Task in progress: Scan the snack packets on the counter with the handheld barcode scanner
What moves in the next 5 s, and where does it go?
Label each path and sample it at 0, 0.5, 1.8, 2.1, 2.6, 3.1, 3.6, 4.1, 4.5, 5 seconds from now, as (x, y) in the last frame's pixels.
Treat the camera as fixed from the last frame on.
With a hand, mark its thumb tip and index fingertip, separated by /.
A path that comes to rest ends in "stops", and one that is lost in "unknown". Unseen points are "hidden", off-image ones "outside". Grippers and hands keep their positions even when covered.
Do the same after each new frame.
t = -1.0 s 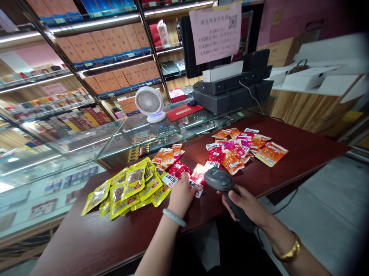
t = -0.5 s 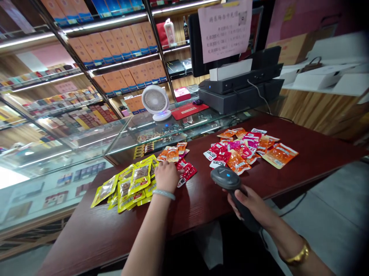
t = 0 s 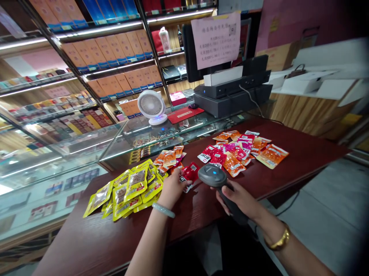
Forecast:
red snack packet: (190, 173) (213, 162) (213, 162) (213, 162) (213, 162) (213, 162) (213, 162) hidden hidden hidden
orange snack packet: hidden hidden hidden hidden (176, 169) (189, 184) (195, 183) (220, 158) (225, 162) (225, 162)
orange snack packet: hidden hidden hidden hidden hidden hidden hidden (177, 151) (178, 150) (192, 167)
magenta snack packet: hidden hidden hidden hidden hidden (183, 160) (183, 160) (183, 160) (185, 156) (193, 180)
left hand: (190, 181)/(182, 176) (201, 168)/(199, 161) (203, 168)/(196, 158) (198, 185)/(189, 169) (187, 178)/(179, 171) (188, 186)/(179, 184) (190, 189)/(186, 181) (206, 165)/(204, 159) (191, 161)/(186, 153) (178, 167)/(173, 163)
right hand: (222, 187)/(218, 192) (226, 186)/(221, 190) (225, 186)/(219, 190) (221, 188)/(216, 192) (222, 190)/(217, 194) (224, 190)/(220, 195) (221, 191)/(217, 197) (227, 181)/(221, 187) stops

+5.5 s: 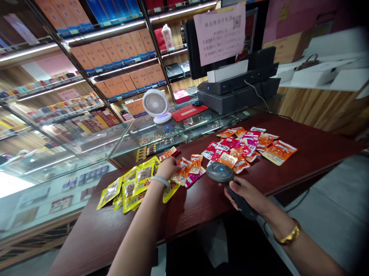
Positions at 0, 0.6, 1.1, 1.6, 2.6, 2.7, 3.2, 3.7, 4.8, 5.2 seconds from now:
handheld barcode scanner: (228, 181) (228, 181) (233, 180) (230, 183) (234, 180) (233, 181) (232, 181) (225, 180) (218, 184) (216, 180)
orange snack packet: (196, 163) (199, 158) (233, 159) (233, 159) (233, 159) hidden hidden hidden hidden hidden
orange snack packet: (182, 171) (190, 166) (197, 161) (201, 160) (227, 157) (230, 157) (230, 157) (230, 157) hidden hidden
magenta snack packet: (194, 177) (194, 177) (194, 177) (194, 177) (194, 177) (194, 177) (196, 173) (194, 169) (219, 153) (219, 153)
left hand: (182, 166)/(176, 166) (197, 152)/(191, 154) (201, 157)/(191, 155) (202, 164)/(191, 161) unknown
right hand: (228, 182)/(224, 187) (231, 183)/(223, 188) (235, 180)/(228, 187) (231, 184)/(225, 189) (236, 180)/(229, 186) (236, 181)/(229, 186) (232, 183)/(227, 189) (227, 182)/(223, 188) (218, 185)/(217, 190) (216, 178)/(214, 184)

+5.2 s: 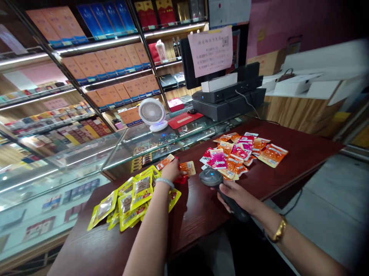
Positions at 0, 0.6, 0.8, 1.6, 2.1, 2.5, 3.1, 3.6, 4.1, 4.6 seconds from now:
handheld barcode scanner: (219, 186) (206, 180) stops
orange snack packet: (187, 169) (188, 167) (187, 167) (187, 162) (193, 157) stops
red snack packet: (182, 179) hidden hidden hidden (180, 176) (183, 170) (186, 168) (198, 180) stops
orange snack packet: (165, 162) (165, 162) (165, 162) (165, 162) (165, 162) (165, 162) (165, 162) (168, 160) (177, 168) (182, 170)
red snack packet: hidden (171, 162) (171, 162) (171, 162) (171, 162) (171, 162) (171, 162) (174, 159) (187, 169) (188, 177)
left hand: (185, 173)/(180, 165) (189, 173)/(184, 165) (188, 172)/(183, 165) (190, 167)/(187, 163) (178, 180)/(175, 171) (183, 175)/(176, 168) (189, 172)/(186, 165) (182, 165)/(170, 157) (188, 177)/(183, 168) (178, 175)/(171, 170)
right hand: (220, 184)/(216, 190) (207, 179)/(203, 185) (211, 177)/(204, 183) stops

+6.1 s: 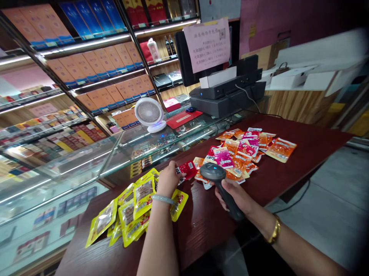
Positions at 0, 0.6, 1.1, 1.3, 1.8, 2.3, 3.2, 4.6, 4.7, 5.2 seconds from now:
handheld barcode scanner: (219, 182) (219, 182) (233, 176) (241, 171) (247, 167) (238, 175) (184, 155) (192, 167) (193, 168) (191, 171)
magenta snack packet: (223, 158) (223, 158) (223, 158) (224, 150) (241, 146) hidden hidden hidden hidden hidden
red snack packet: (187, 171) (187, 165) (215, 176) (226, 180) stops
yellow snack packet: hidden hidden hidden hidden hidden (145, 196) (149, 171) (198, 180) stops
yellow snack packet: hidden hidden hidden hidden hidden hidden hidden (149, 188) (150, 189) (155, 182)
right hand: (222, 180)/(214, 186) (223, 181)/(215, 187) (237, 175)/(226, 181) (246, 168)/(234, 174) (251, 164)/(239, 169) (240, 176)/(233, 181) (183, 155)/(184, 162) (190, 168)/(193, 173) (190, 169)/(193, 174) (190, 172)/(194, 176)

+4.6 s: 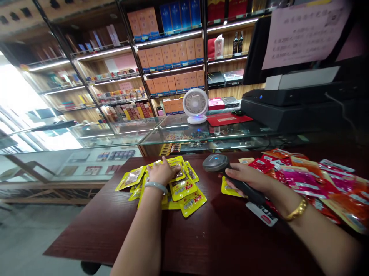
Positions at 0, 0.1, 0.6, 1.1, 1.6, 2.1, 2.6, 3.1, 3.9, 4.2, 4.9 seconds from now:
yellow snack packet: (176, 169) (176, 169) (184, 165) (215, 202) (215, 202) (216, 199) (224, 179) (231, 162) (231, 162) (231, 162) hidden
yellow snack packet: (183, 187) (183, 187) (183, 187) (189, 185) (189, 184) (190, 182) (191, 180) (192, 175) (217, 192) stops
yellow snack packet: (193, 202) (193, 202) (193, 202) (193, 202) (193, 202) (193, 202) (193, 202) (193, 202) (193, 202) (192, 204) (200, 171)
left hand: (179, 167)/(167, 160) (179, 168)/(168, 160) (182, 159)/(180, 160) (192, 166)/(189, 172) (199, 172)/(198, 171) (211, 183)/(205, 176) (193, 171)/(189, 166) (186, 170)/(183, 166) (193, 185)/(195, 176) (191, 183)/(189, 180) (196, 163)/(197, 163)
right hand: (224, 169)/(223, 177) (223, 170)/(223, 178) (224, 174)/(224, 180) (224, 178)/(226, 186) (227, 174)/(227, 182) (230, 172)/(228, 178) (232, 172)/(227, 178) (227, 174)/(229, 181) (228, 175)/(233, 184) (229, 175)/(229, 182) (230, 178)/(227, 185)

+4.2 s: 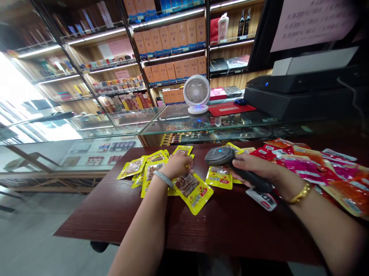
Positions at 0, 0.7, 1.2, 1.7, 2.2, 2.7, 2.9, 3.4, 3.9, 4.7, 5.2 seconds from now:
handheld barcode scanner: (230, 163) (230, 164) (228, 164) (228, 164) (229, 163) (230, 163) (228, 163) (225, 171) (223, 172) stops
yellow snack packet: (193, 190) (201, 159) (231, 149) (231, 149) (231, 149) hidden hidden hidden hidden hidden hidden
yellow snack packet: (182, 152) (182, 152) (182, 152) (188, 156) (204, 153) (222, 145) (229, 153) stops
yellow snack packet: hidden hidden (189, 171) (189, 171) (189, 171) (189, 171) (190, 169) (195, 165) (196, 163) (215, 182) (215, 182)
yellow snack packet: (153, 176) (153, 176) (153, 176) (153, 176) (153, 176) (153, 176) (153, 176) (153, 176) (153, 176) (158, 183) (164, 193)
left hand: (192, 171)/(190, 168) (197, 151)/(198, 152) (187, 159)/(173, 155) (189, 159)/(182, 157) (194, 152)/(196, 155) (203, 152)/(206, 149) (194, 155)/(189, 152) (195, 155)/(190, 154) (190, 153)/(189, 153) (166, 164)/(162, 161) (176, 170)/(171, 170)
right hand: (230, 162)/(230, 169) (232, 165)/(228, 172) (230, 164)/(227, 171) (228, 164)/(227, 171) (229, 164)/(228, 169) (232, 163)/(231, 170) (230, 164)/(229, 170) (226, 171)/(226, 176) (223, 173)/(221, 179) (227, 173)/(223, 178) (226, 174)/(218, 178)

